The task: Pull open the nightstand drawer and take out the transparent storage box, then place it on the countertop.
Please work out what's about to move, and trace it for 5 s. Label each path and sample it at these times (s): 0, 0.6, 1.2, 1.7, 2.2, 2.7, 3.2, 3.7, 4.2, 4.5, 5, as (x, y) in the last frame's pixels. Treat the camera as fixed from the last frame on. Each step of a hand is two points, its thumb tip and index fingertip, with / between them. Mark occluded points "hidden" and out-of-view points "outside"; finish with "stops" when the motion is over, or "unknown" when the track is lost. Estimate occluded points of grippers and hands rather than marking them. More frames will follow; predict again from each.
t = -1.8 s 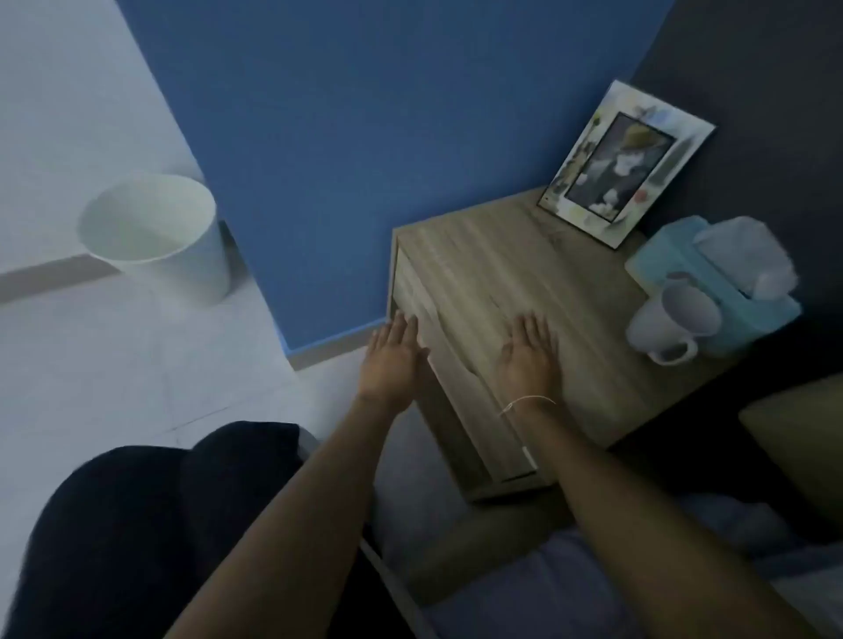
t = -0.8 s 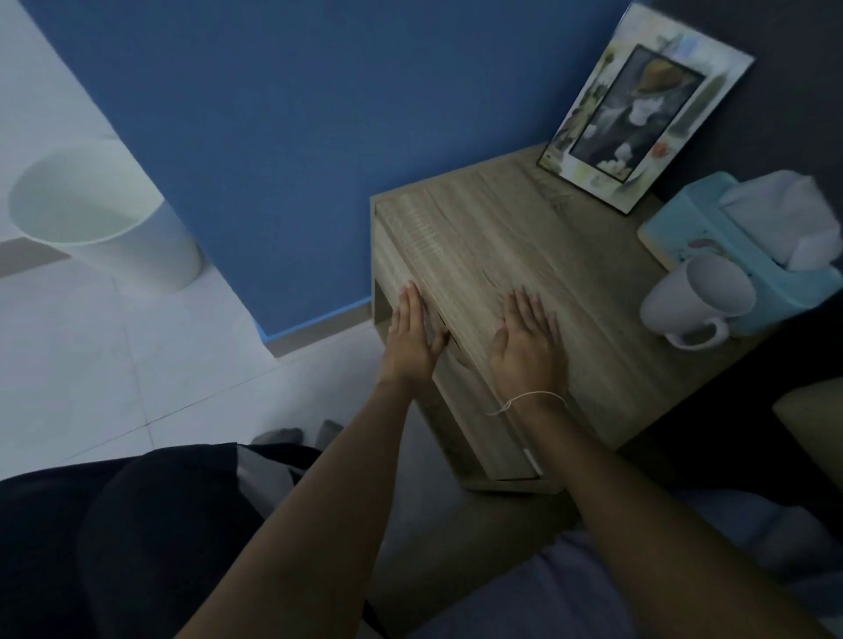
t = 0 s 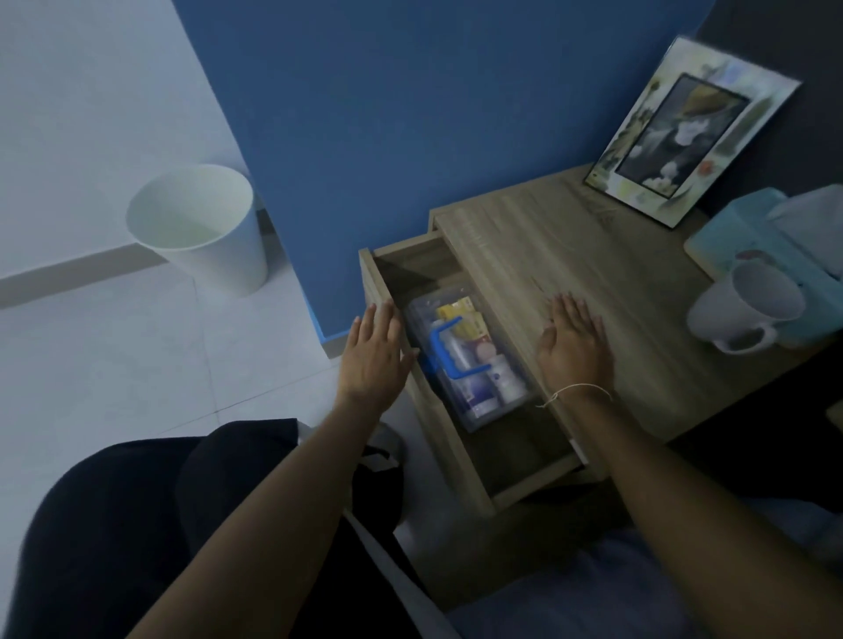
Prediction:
wooden nightstand drawer: (461, 373) (453, 377) (435, 383) stops
transparent storage box with blue handle: (468, 358) (468, 358) (468, 358) (468, 358) (423, 361) (427, 361) (425, 360) (429, 362) (428, 354) (427, 339) (418, 261)
left hand: (417, 343)/(396, 303) (379, 334)/(367, 293) (356, 347)/(340, 305) (410, 323)/(392, 286) (433, 323)/(404, 301) (432, 321)/(400, 297) (430, 321)/(401, 300) (430, 322)/(402, 301) (427, 311)/(396, 295) (430, 293)/(399, 283) (425, 197)/(377, 186)
right hand: (554, 325)/(561, 295) (549, 323)/(562, 295) (545, 322)/(564, 294) (437, 369)/(459, 332) (407, 437)/(451, 355) (410, 438)/(449, 351) (416, 436)/(446, 351) (418, 441)/(450, 350) (419, 427)/(450, 339) (416, 416)/(451, 326) (419, 344)/(467, 234)

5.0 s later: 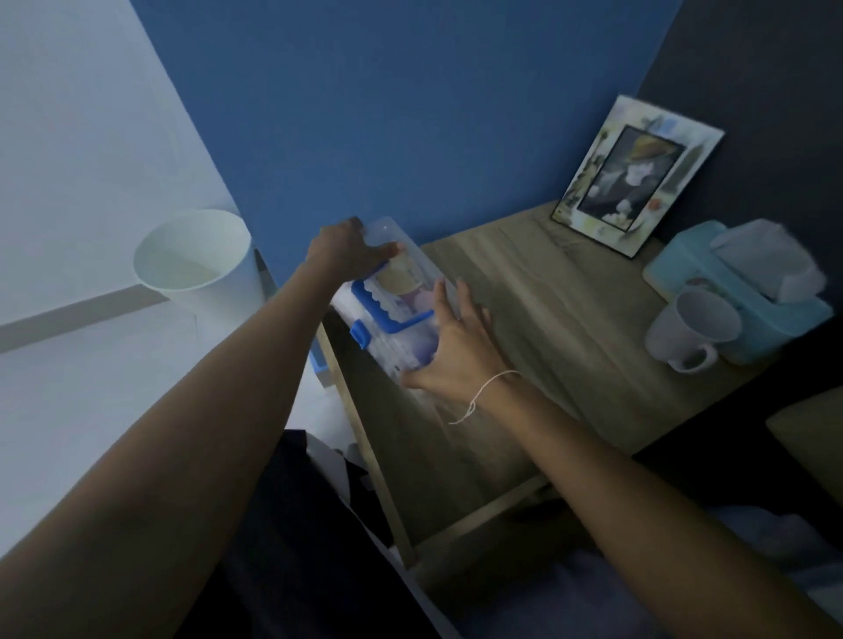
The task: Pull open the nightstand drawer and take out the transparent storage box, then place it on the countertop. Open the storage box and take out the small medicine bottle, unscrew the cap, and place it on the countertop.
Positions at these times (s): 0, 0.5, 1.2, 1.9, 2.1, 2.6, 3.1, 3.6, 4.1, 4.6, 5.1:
transparent storage box with blue handle: (393, 300) (514, 273) (532, 265) (543, 240) stops
left hand: (400, 242)/(359, 233) (507, 220)/(463, 218) (478, 249)/(471, 215) (484, 257)/(490, 212) (487, 253)/(492, 206) (487, 256)/(494, 204) (501, 265)/(521, 226) (507, 270)/(520, 245) (518, 261)/(525, 237) (524, 262)/(513, 265) (528, 263)/(523, 263)
right hand: (397, 373)/(436, 275) (524, 328)/(550, 238) (543, 313)/(572, 271) (568, 277)/(586, 251) (567, 273)/(585, 247) (566, 269)/(589, 232) (565, 285)/(607, 250) (568, 271)/(586, 248) stops

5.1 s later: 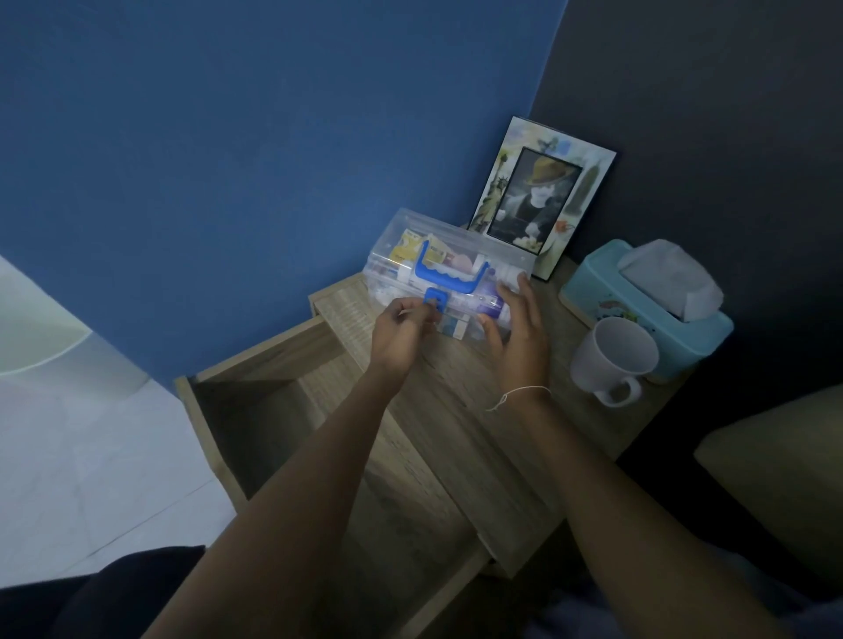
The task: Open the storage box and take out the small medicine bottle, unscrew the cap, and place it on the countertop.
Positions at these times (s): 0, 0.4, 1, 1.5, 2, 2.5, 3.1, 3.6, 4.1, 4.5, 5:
pink bottle cap: hidden hidden hidden hidden (458, 271) (458, 271) (458, 271) (458, 271) (459, 271) (451, 272) (439, 274)
left hand: (438, 309)/(433, 308) (429, 314)/(420, 305) (393, 318)/(392, 280) (379, 271)/(363, 232) (408, 217)/(386, 161) (405, 257)/(396, 226) (410, 309)/(401, 266) (462, 279)/(459, 254) (458, 264)/(456, 263) (465, 269)/(459, 263) (449, 269)/(459, 267)
right hand: (484, 314)/(497, 287) (485, 312)/(497, 286) (485, 314)/(501, 283) (527, 278)/(540, 263) (543, 213)/(569, 188) (498, 247)/(541, 231) (453, 400)/(484, 364) (449, 403)/(475, 371) stops

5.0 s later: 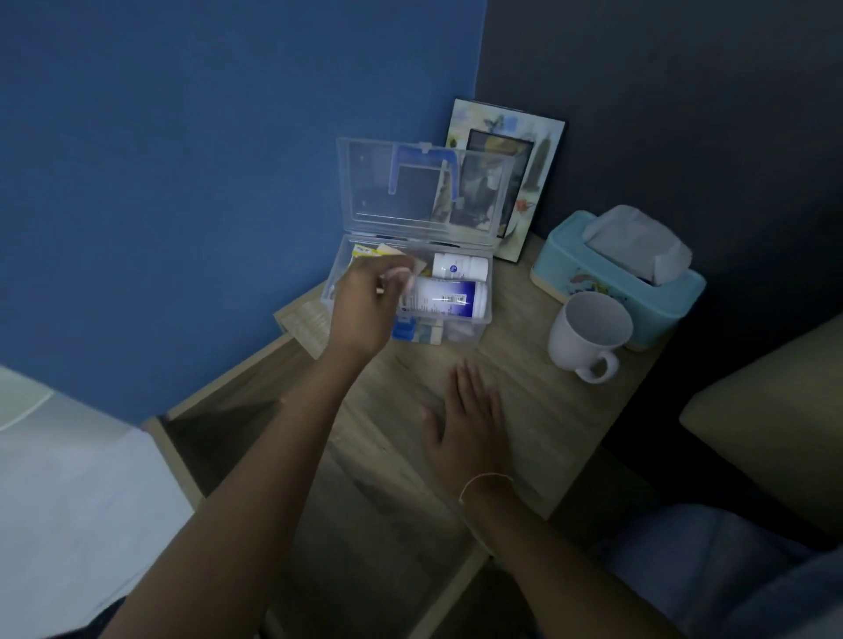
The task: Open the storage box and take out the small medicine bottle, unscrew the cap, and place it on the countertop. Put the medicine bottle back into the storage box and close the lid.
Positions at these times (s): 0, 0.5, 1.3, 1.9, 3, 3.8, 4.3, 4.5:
small clear medicine bottle: hidden (402, 427) (434, 473) (447, 468) (490, 462) (486, 455) stops
pink bottle cap: (396, 274) (404, 409) (437, 447) (448, 441) (427, 431) (440, 444) (444, 440) (446, 439)
left hand: (404, 268)/(414, 264) (411, 435)/(408, 401) (452, 472)/(436, 436) (465, 470)/(444, 428) (433, 451)/(437, 429) (449, 458)/(444, 430) stops
right hand: (428, 406)/(453, 367) (437, 400)/(424, 395) (451, 450)/(423, 451) (463, 450)/(435, 452) (474, 471)/(491, 447) (467, 468)/(479, 440) stops

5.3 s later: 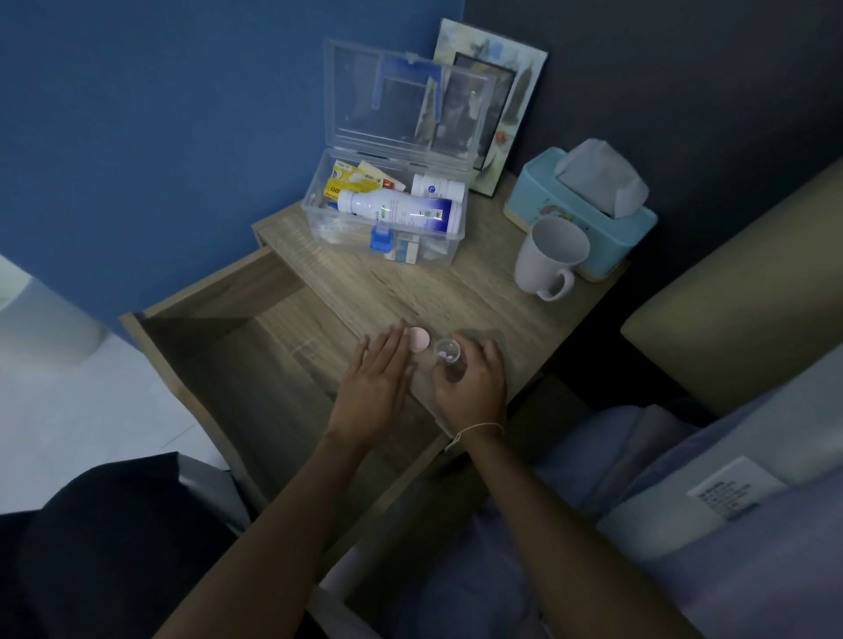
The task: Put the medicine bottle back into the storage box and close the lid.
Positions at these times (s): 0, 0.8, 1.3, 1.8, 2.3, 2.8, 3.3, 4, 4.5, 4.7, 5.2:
white mug: (551, 257) (551, 257) (552, 254) (534, 264) (506, 304) (495, 315) stops
left hand: (409, 367)/(408, 333) (419, 343)/(415, 301) (419, 298)/(414, 267) (400, 298)/(405, 269) (382, 324)/(387, 287) (382, 323)/(385, 289) (334, 236)/(319, 185) (332, 246)/(324, 187) (316, 231)/(287, 171) (310, 220)/(287, 156) (340, 227)/(333, 180)
right hand: (439, 362)/(448, 342) (483, 321)/(508, 305) (538, 265)/(565, 271) (531, 283)/(527, 302) (506, 332)/(504, 354) (505, 342)/(541, 334) (451, 183)/(482, 171) (449, 135)/(473, 122) (461, 130)/(463, 113) (439, 207)/(445, 155) (436, 225)/(436, 201)

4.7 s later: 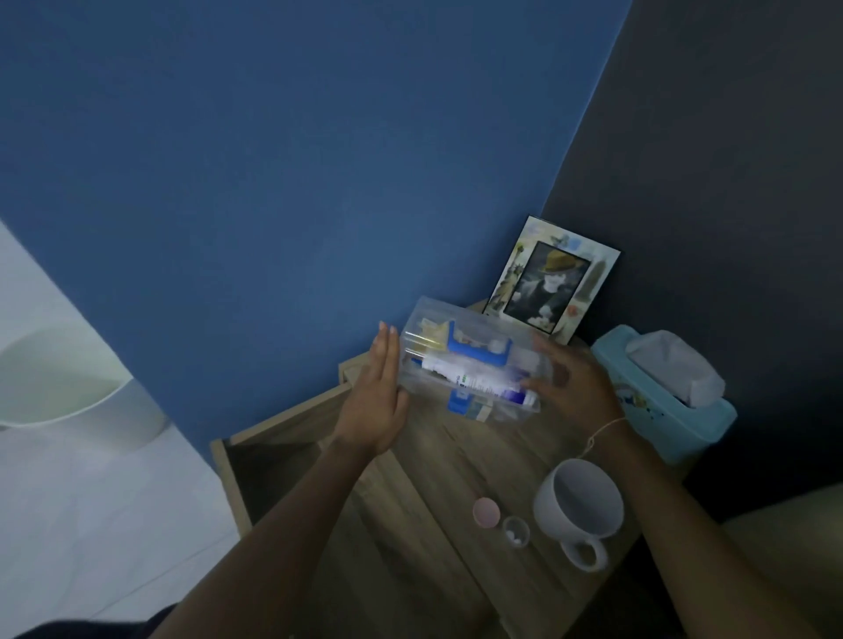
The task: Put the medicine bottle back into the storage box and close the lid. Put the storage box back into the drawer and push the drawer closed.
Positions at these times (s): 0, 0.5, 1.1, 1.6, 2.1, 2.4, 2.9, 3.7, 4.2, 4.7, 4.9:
transparent storage box with blue handle: (472, 361) (472, 364) (468, 366) (469, 365) (472, 365) (474, 365) (471, 365) (471, 363) (442, 373) (341, 511) (340, 530)
left hand: (401, 384)/(392, 329) (426, 392)/(426, 349) (409, 414)/(409, 400) (457, 411)/(449, 399) (459, 381)/(430, 344) (467, 394)/(454, 342) (455, 399)/(452, 342) (427, 343)/(398, 318) (361, 332)/(370, 336) (286, 452)/(276, 431) (293, 466)/(285, 438)
right hand: (520, 383)/(529, 337) (514, 398)/(515, 374) (513, 385)/(530, 348) (514, 382)/(530, 346) (505, 395)/(527, 345) (506, 397)/(527, 346) (505, 397)/(526, 346) (511, 365)/(530, 341) (492, 366)/(492, 365) (355, 553)/(406, 505) (342, 589)/(398, 548)

